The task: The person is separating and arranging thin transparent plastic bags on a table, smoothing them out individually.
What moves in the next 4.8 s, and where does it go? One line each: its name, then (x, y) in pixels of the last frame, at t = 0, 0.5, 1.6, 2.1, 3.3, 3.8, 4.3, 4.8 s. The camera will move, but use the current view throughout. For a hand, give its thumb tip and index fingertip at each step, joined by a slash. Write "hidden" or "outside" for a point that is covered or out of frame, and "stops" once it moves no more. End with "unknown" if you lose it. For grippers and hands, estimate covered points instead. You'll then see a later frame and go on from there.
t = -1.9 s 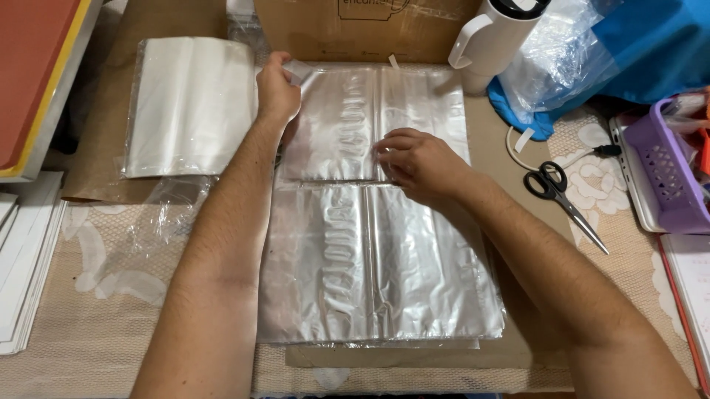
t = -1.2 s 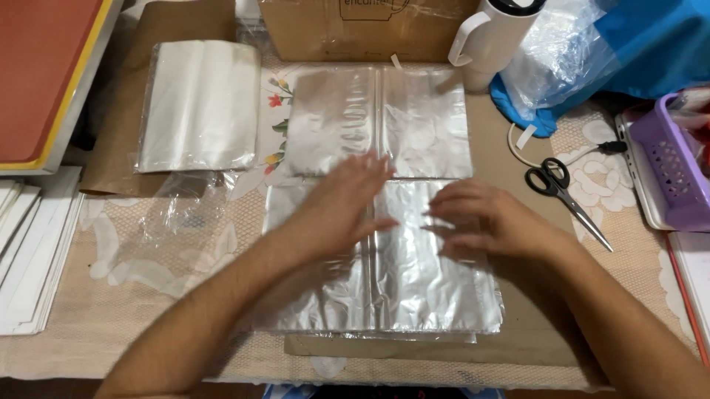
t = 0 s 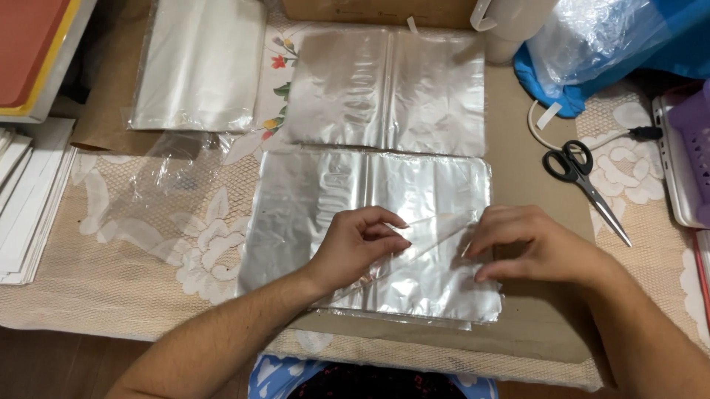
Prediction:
left hand: (407, 244)/(405, 229) (417, 259)/(386, 234) (409, 245)/(409, 243) (403, 241)/(400, 227) (404, 248)/(409, 252) (413, 257)/(415, 254) (406, 245)/(422, 226) (414, 259)/(417, 252)
right hand: (478, 286)/(461, 263) (453, 274)/(448, 271) (471, 272)/(465, 249) (446, 271)/(445, 269) (455, 282)/(449, 276) (466, 245)/(471, 237) (454, 278)/(450, 271) (455, 231)/(446, 232)

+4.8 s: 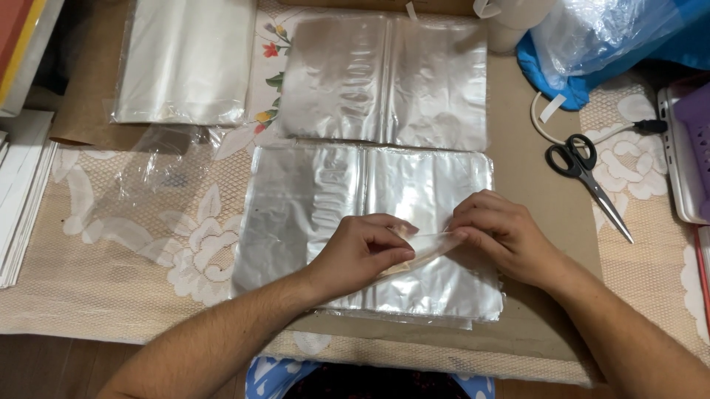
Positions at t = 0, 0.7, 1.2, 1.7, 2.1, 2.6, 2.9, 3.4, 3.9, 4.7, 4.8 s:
left hand: (412, 258)/(414, 250) (418, 263)/(404, 251) (407, 229)/(408, 235) (410, 247)/(412, 245) (399, 238)/(407, 210) (415, 268)/(421, 260) (411, 249)/(399, 250) (424, 282)/(424, 256) (403, 247)/(410, 211) (416, 284)/(424, 254) (415, 283)/(427, 250)
right hand: (454, 229)/(444, 229) (452, 243)/(448, 219) (453, 236)/(450, 209) (453, 234)/(453, 213) (466, 316)/(440, 278) (455, 245)/(447, 243) (469, 309)/(457, 283) (447, 258)/(448, 256) (463, 296)/(452, 269) (451, 229)/(455, 236) (451, 225)/(455, 232)

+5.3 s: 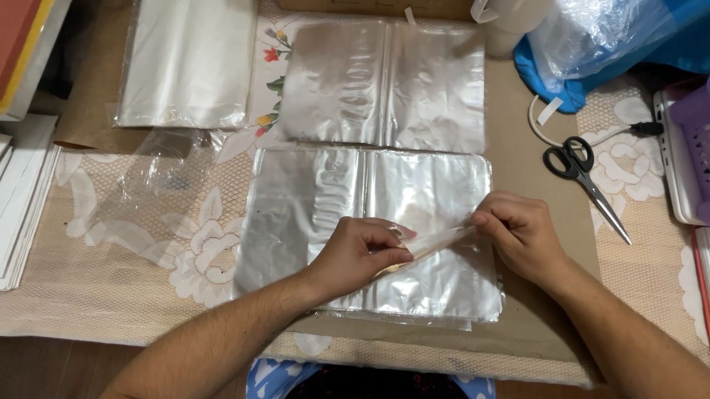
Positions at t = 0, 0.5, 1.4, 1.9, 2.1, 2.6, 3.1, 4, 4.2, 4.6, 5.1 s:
bunch of clear plastic bags: (367, 225) (368, 230) (373, 233) (372, 231) (371, 214) (382, 180) (380, 132) (385, 86) stops
left hand: (411, 257)/(409, 251) (424, 291)/(439, 246) (400, 178)/(424, 147) (399, 179)/(415, 137) (403, 180)/(411, 106) (296, 150)/(293, 138) (284, 128)/(279, 110) (293, 73)/(282, 48) (292, 62)/(274, 43) (340, 148)/(333, 73) (412, 280)/(422, 207)
right hand: (469, 208)/(476, 237) (497, 193)/(459, 226) (437, 204)/(440, 205) (433, 199)/(430, 192) (434, 198)/(432, 182) (460, 146)/(460, 138) (464, 113)/(464, 107) (471, 52)/(487, 37) (454, 73)/(472, 46) (423, 149)/(433, 101) (449, 230)/(431, 195)

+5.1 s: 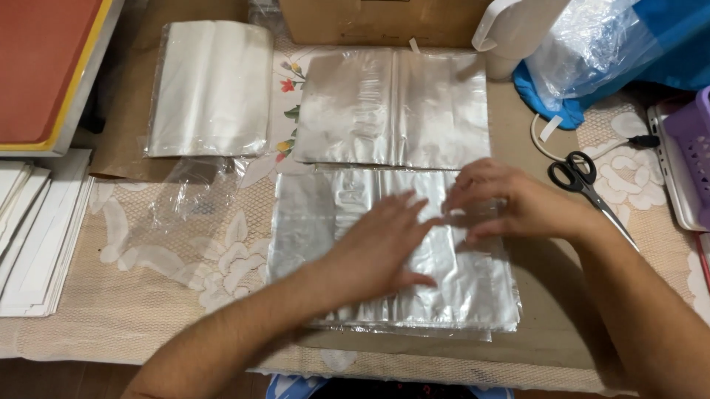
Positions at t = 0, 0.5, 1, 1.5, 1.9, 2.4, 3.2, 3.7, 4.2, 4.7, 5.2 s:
left hand: (434, 294)/(439, 223) (436, 339)/(437, 281) (423, 280)/(429, 276) (430, 287)/(414, 279) (430, 286)/(413, 281) (431, 281)/(414, 273) (416, 266)/(400, 204) (428, 280)/(424, 277) (408, 260)/(412, 203) (435, 298)/(434, 273) (423, 269)/(415, 267)
right hand: (466, 244)/(447, 211) (474, 288)/(466, 281) (487, 232)/(470, 215) (470, 309)/(457, 284) (482, 282)/(472, 241) (464, 265)/(464, 215) (464, 263)/(462, 257) (460, 241)/(463, 227) (484, 307)/(470, 287) (469, 253)/(463, 254) (482, 305)/(458, 280)

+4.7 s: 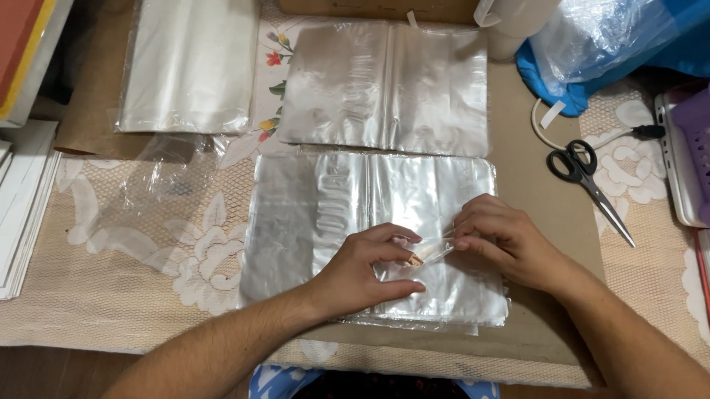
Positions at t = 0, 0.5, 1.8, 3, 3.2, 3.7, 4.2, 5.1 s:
left hand: (421, 291)/(422, 265) (410, 260)/(402, 258) (398, 249)/(398, 215) (399, 253)/(419, 227) (416, 267)/(423, 253) (424, 301)/(422, 269) (415, 269)/(408, 271) (417, 274)/(420, 269)
right hand: (459, 245)/(452, 246) (470, 300)/(447, 273) (467, 288)/(451, 260) (474, 292)/(456, 267) (460, 282)/(451, 266) (455, 256)/(449, 252) (483, 260)/(480, 249) (451, 251)/(444, 249)

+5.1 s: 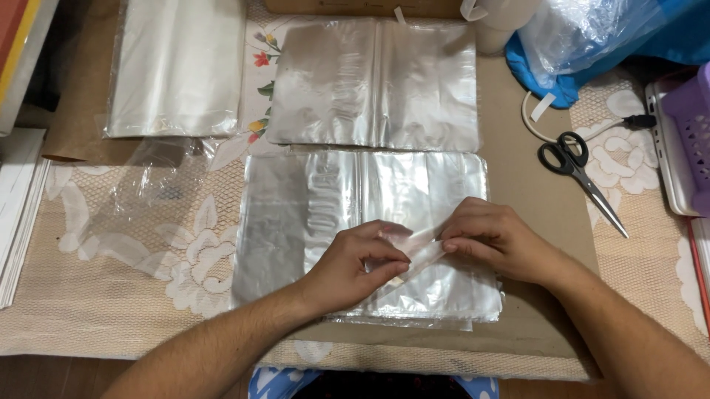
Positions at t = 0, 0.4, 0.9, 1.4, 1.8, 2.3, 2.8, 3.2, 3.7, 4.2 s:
left hand: (406, 272)/(409, 267) (402, 270)/(397, 265) (401, 271)/(394, 265) (390, 248)/(410, 214) (408, 278)/(412, 266) (404, 274)/(399, 268) (391, 247)/(398, 195) (406, 266)/(407, 263) (390, 249)/(402, 198) (415, 292)/(410, 270)
right hand: (440, 247)/(434, 246) (453, 254)/(455, 218) (450, 258)/(449, 218) (442, 279)/(428, 250) (445, 243)/(440, 224) (446, 254)/(444, 218) (449, 248)/(440, 229) (444, 239)/(439, 219) (467, 303)/(440, 267) (449, 281)/(440, 270)

